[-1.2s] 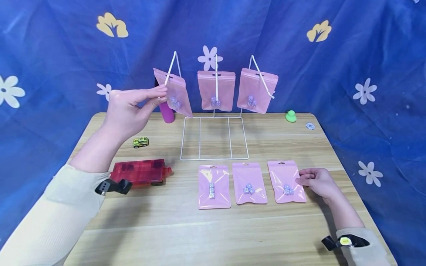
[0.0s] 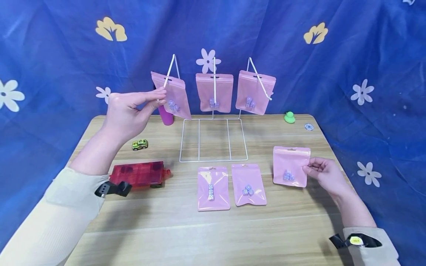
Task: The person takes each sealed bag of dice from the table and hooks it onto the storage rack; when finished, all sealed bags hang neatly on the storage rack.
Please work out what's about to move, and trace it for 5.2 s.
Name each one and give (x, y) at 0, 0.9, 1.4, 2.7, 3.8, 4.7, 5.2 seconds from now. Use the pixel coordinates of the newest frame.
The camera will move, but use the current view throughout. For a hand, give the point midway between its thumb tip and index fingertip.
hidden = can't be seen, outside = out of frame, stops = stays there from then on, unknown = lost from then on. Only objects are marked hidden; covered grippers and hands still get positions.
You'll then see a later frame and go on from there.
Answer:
pink sealed bag of dice: (291, 167) (286, 137) (274, 124) (261, 114) (259, 103) stops
right hand: (293, 168) (288, 139) (275, 126) (262, 115) (263, 112) (263, 158) (255, 174)

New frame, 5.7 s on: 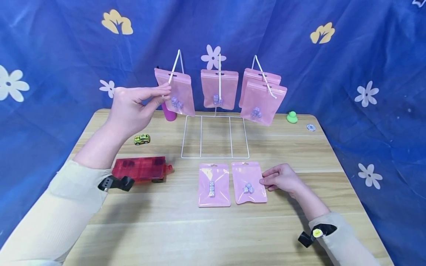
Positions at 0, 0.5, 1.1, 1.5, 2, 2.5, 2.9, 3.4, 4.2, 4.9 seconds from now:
pink sealed bag of dice: (249, 183) (252, 179) (258, 162) (260, 151) (252, 134) (231, 126) (222, 123) (219, 120) (219, 107) (220, 103)
right hand: (251, 180) (252, 176) (259, 165) (263, 153) (255, 137) (236, 129) (227, 126) (223, 122) (221, 110) (222, 110)

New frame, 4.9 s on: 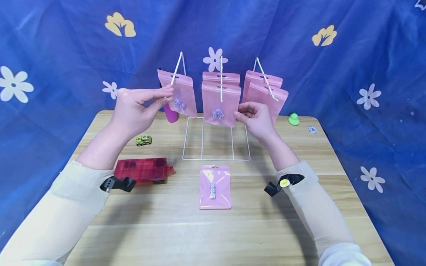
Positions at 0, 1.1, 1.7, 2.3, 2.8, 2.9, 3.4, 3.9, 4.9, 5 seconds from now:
pink sealed bag with a row of dice: (216, 187) (216, 187) (216, 187) (213, 188) (223, 182) (226, 179) (237, 162) (238, 145) (186, 124) (181, 123)
left hand: (160, 96) (159, 96) (159, 96) (158, 96) (158, 96) (158, 96) (159, 94) (158, 93) (126, 96) (125, 98)
right hand: (224, 111) (232, 163) (222, 179) (215, 180) (224, 175) (227, 174) (239, 159) (241, 141) (193, 121) (188, 120)

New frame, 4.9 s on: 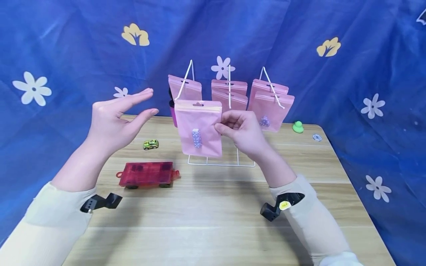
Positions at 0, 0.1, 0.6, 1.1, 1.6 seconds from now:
pink sealed bag with a row of dice: (199, 129) (194, 128) (179, 124) (180, 119) (184, 109)
left hand: (142, 102) (141, 104) (136, 107) (139, 111) (144, 112)
right hand: (203, 126) (199, 125) (183, 120) (181, 115) (185, 108)

